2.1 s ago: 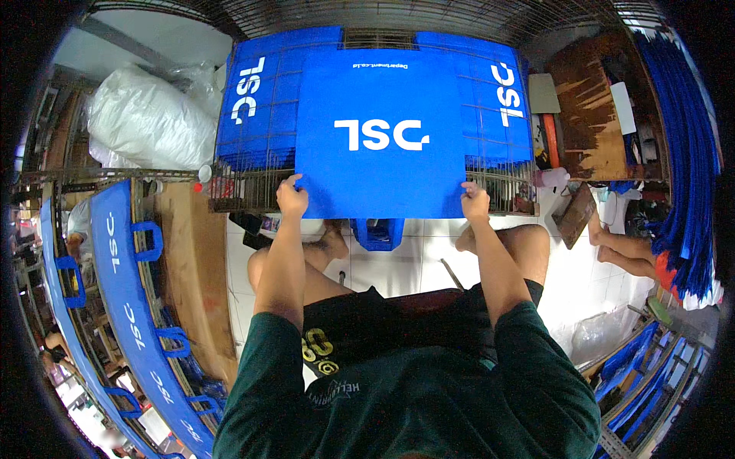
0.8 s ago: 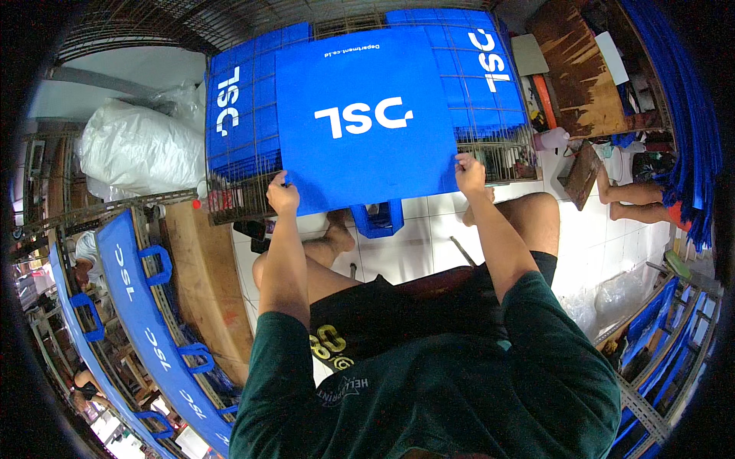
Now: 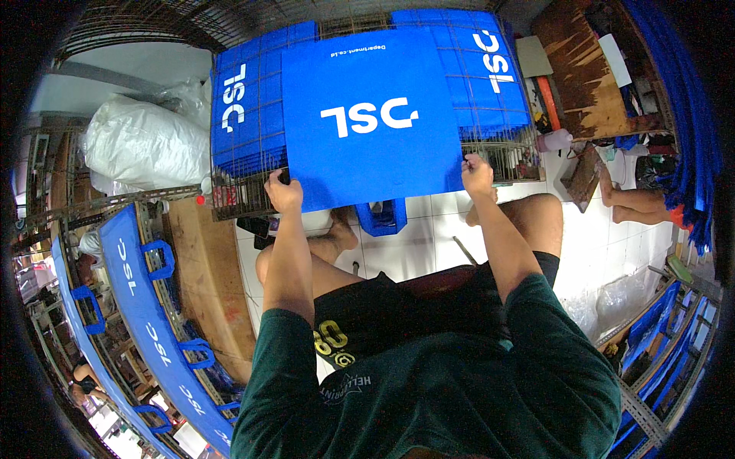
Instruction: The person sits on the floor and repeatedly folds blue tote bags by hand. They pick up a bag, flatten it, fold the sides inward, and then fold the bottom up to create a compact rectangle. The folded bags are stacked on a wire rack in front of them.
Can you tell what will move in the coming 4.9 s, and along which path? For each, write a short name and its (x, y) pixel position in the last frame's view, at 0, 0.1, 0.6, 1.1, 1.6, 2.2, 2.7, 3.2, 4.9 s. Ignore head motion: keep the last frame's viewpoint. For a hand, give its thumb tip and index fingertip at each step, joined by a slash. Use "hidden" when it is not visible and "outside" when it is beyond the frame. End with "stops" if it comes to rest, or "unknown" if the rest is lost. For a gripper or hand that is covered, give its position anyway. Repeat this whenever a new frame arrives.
left hand: (290, 183)/(278, 173) (288, 179)/(270, 169) (423, 269)/(417, 255) (427, 255)/(414, 246) (421, 250)/(411, 236) (424, 249)/(411, 234) (418, 245)/(407, 235) (420, 245)/(408, 232) (224, 263)/(238, 199)
right hand: (466, 163)/(466, 157) (470, 159)/(473, 153) (552, 195)/(554, 189) (546, 198)/(548, 193) (547, 197)/(549, 193) unknown

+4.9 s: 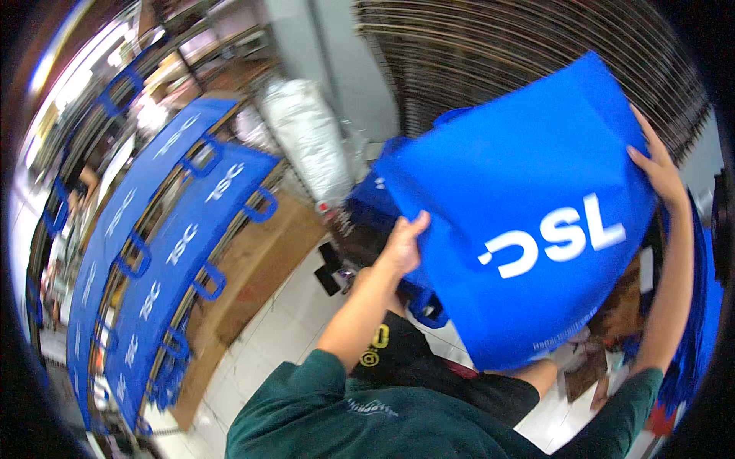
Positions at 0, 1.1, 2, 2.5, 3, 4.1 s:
blue DSL tote bag: (528, 212) (386, 139) (408, 162) (410, 183) (411, 186) (417, 179)
left hand: (427, 214)/(440, 205) (293, 90)/(305, 88) (332, 144)/(340, 144) (361, 202)/(349, 200) (364, 201)/(353, 195) (388, 246)/(382, 233)
right hand: (631, 150)/(634, 106) (489, 265)/(491, 233) (453, 204)/(461, 187) (444, 227)/(447, 223) (441, 235)/(445, 234) (566, 295)/(568, 293)

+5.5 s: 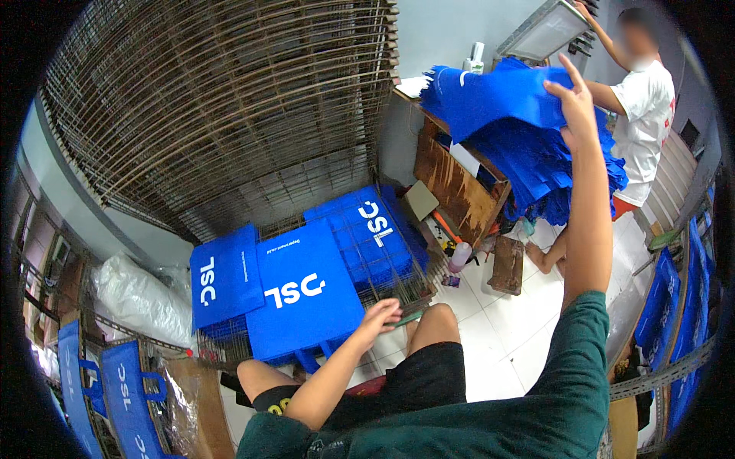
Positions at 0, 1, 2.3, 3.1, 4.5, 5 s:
blue DSL tote bag: (505, 99) (374, 346) (363, 233) (364, 231) (357, 232) (357, 232)
hinged wire rack shelf: (235, 109) (235, 109) (235, 109) (235, 109) (285, 194) (292, 279)
left hand: (395, 303)/(398, 302) (258, 370)/(296, 349) (331, 281)/(323, 272) (336, 288)/(322, 285) (222, 200)/(230, 198) (296, 327)/(308, 330)
right hand: (545, 88)/(553, 60) (485, 224)/(498, 138) (437, 229)/(433, 221) (443, 232)/(441, 223) (454, 309)/(460, 305) (452, 309)/(458, 306)

